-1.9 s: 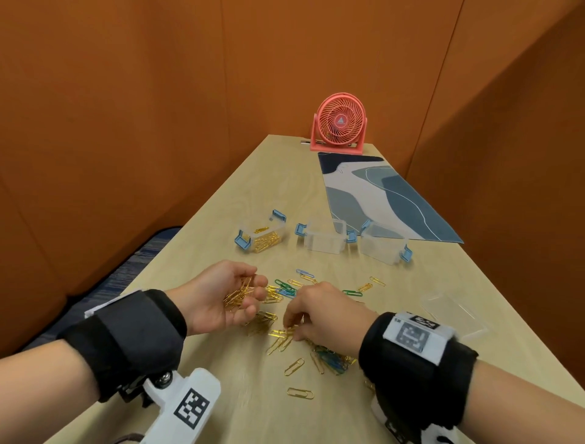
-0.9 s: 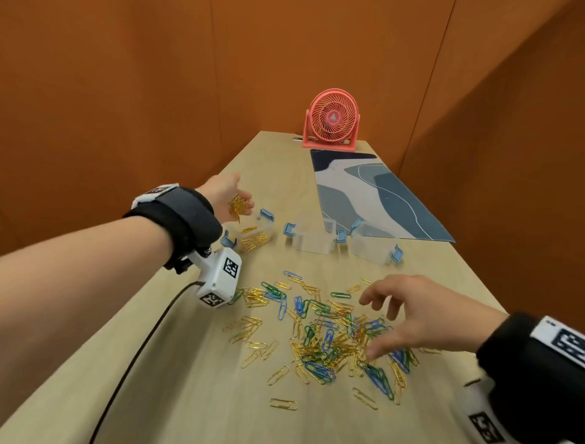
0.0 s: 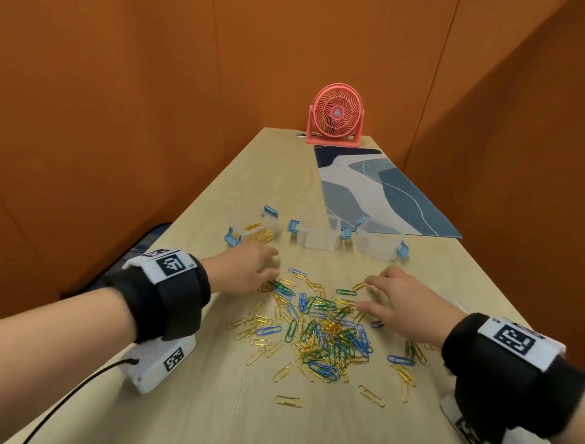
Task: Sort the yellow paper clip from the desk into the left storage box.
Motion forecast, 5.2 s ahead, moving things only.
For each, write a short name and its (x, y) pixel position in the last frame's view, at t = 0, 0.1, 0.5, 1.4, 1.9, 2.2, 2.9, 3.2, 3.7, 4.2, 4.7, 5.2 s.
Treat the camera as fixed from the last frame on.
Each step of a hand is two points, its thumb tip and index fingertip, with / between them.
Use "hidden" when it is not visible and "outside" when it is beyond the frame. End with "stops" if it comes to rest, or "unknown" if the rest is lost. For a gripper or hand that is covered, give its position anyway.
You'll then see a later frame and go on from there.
pile of mixed colored paper clips: (322, 331) (323, 331) (316, 327) (317, 332) (300, 335) (309, 336) (309, 338) (303, 340) (313, 343) (312, 344) (309, 339) (338, 358)
left hand: (279, 271)/(279, 260) (294, 283)/(294, 277) (295, 278)/(303, 265) (253, 372)/(257, 309) (259, 322)/(257, 320) (253, 295)/(257, 294) (247, 301)/(250, 304) (254, 361)/(260, 319) (257, 334)/(271, 323) (276, 347)/(281, 338) (279, 318)/(281, 318) (302, 297)/(314, 320)
right hand: (352, 300)/(357, 279) (341, 303)/(344, 281) (330, 333)/(334, 288) (344, 302)/(342, 298) (306, 334)/(298, 311) (342, 299)/(332, 300) (324, 311)/(318, 318) (328, 411)/(328, 351) (347, 355)/(352, 346) (330, 353)/(309, 330) (329, 337)/(333, 337) (304, 308)/(307, 308)

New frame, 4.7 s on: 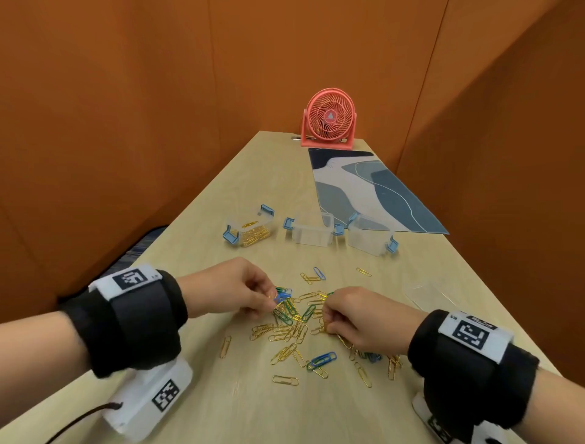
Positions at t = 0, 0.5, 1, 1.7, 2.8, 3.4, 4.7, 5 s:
bunch of yellow paper clips: hidden (288, 315) hidden hidden (290, 309) (230, 201) hidden hidden
pile of mixed colored paper clips: (303, 322) (330, 339) (300, 324) (303, 322) (339, 338) (301, 296) (314, 311) (323, 321)
left hand: (276, 306)/(278, 306) (297, 287)/(308, 307) (282, 359)/(274, 331) (294, 363)/(305, 307) (303, 286)/(315, 304) (239, 190)/(249, 202) (283, 381)/(306, 311) (296, 381)/(324, 305)
right hand: (322, 323)/(326, 323) (298, 295)/(302, 295) (309, 326)/(297, 312) (303, 346)/(296, 305) (300, 291)/(296, 293) (294, 367)/(268, 308) (313, 347)/(304, 317) (314, 341)/(305, 306)

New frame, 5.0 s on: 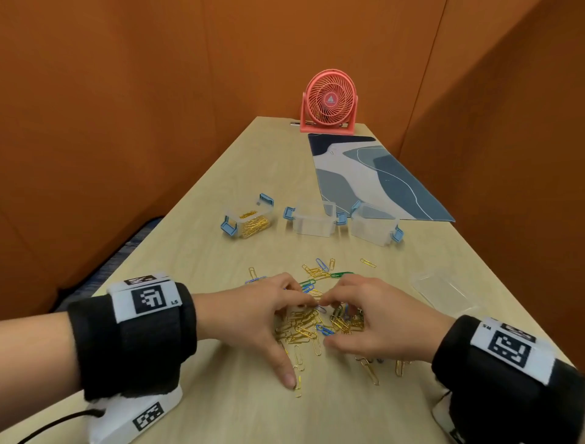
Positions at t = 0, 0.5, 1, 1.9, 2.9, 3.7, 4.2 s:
bunch of yellow paper clips: (298, 327) (300, 331) (296, 336) (286, 331) (294, 337) (286, 293) (243, 197)
pile of mixed colored paper clips: (327, 316) (329, 305) (339, 286) stops
left hand: (300, 380)/(328, 299) (311, 380)/(334, 316) (296, 331)/(300, 326) (271, 392)/(307, 303) (283, 338)/(279, 337) (283, 285)/(303, 282) (244, 196)/(252, 187)
right hand: (318, 338)/(308, 300) (326, 309)/(319, 292) (303, 368)/(295, 322) (288, 325)/(284, 307) (296, 321)/(299, 327) (282, 259)/(285, 263) (344, 310)/(348, 298)

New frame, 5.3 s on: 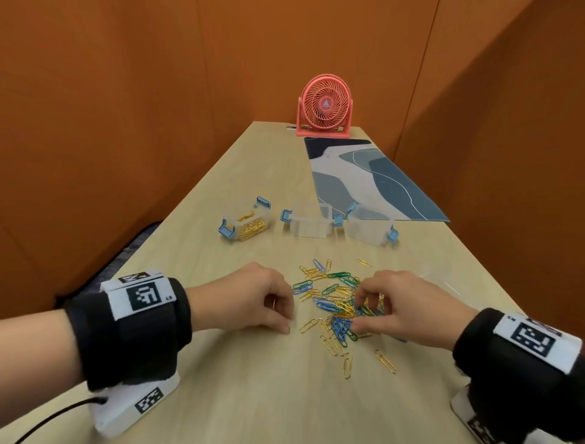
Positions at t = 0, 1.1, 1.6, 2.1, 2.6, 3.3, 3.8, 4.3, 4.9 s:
bunch of yellow paper clips: hidden (262, 302) (262, 302) (263, 299) (277, 284) (241, 205) hidden hidden hidden
pile of mixed colored paper clips: (336, 307) (330, 311) (330, 310) (328, 313) (328, 314) (318, 302) (337, 309) stops
left hand: (295, 330)/(292, 319) (275, 262)/(276, 261) (264, 267)/(279, 260) (272, 316)/(277, 289) (283, 275)/(282, 286) (249, 193)/(262, 201) (253, 253)/(247, 249) (255, 244)/(260, 245) (295, 262)/(292, 262)
right hand: (343, 324)/(349, 305) (336, 285)/(338, 291) (347, 288)/(339, 286) (330, 295)/(325, 289) (312, 294)/(309, 294) (317, 331)/(313, 311) (378, 379)/(382, 333) (358, 286)/(350, 282) (351, 266)/(342, 267)

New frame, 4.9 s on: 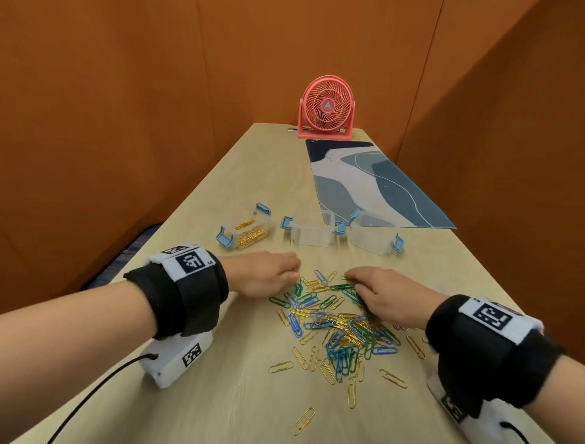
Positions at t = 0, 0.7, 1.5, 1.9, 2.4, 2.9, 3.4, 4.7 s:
bunch of yellow paper clips: hidden hidden hidden hidden (306, 302) (302, 307) (313, 315) (278, 270)
pile of mixed colored paper clips: (336, 325) (338, 329) (343, 345) (340, 347) (337, 351) (335, 356) (334, 358) (351, 359)
left hand: (295, 273)/(292, 273) (308, 311)/(316, 297) (331, 354)/(336, 327) (317, 325)/(314, 325) (317, 267)/(326, 268) (320, 334)/(323, 287) (317, 315)/(317, 303) (282, 264)/(295, 274)
right hand: (355, 278)/(344, 278) (352, 343)/(345, 321) (354, 323)/(346, 309) (359, 347)/(360, 350) (364, 300)/(340, 284) (347, 303)/(335, 278) (332, 320)/(318, 305) (332, 298)/(325, 296)

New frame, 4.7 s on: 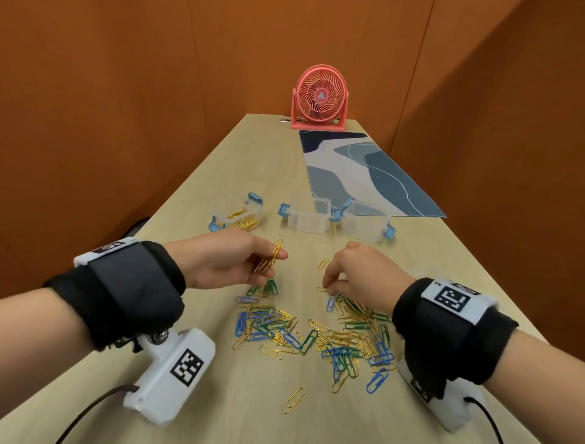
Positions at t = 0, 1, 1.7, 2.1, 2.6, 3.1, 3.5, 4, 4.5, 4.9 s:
bunch of yellow paper clips: (270, 257) hidden hidden hidden (304, 280) (230, 190) hidden hidden hidden hidden
left hand: (273, 251)/(286, 261) (327, 260)/(321, 255) (337, 265)/(327, 260) (322, 258)/(312, 276) (309, 264)/(325, 282) (235, 178)/(247, 181) (256, 175)/(249, 190) (282, 324)/(284, 299) (310, 321)/(306, 317) (334, 320)/(335, 315)
right hand: (323, 284)/(316, 282) (353, 254)/(348, 248) (339, 283)/(333, 277) (340, 284)/(343, 296) (318, 263)/(318, 269) (346, 295)/(346, 295) (346, 360)/(347, 285) (337, 331)/(343, 301) (348, 316)/(353, 313) (344, 315)/(344, 309)

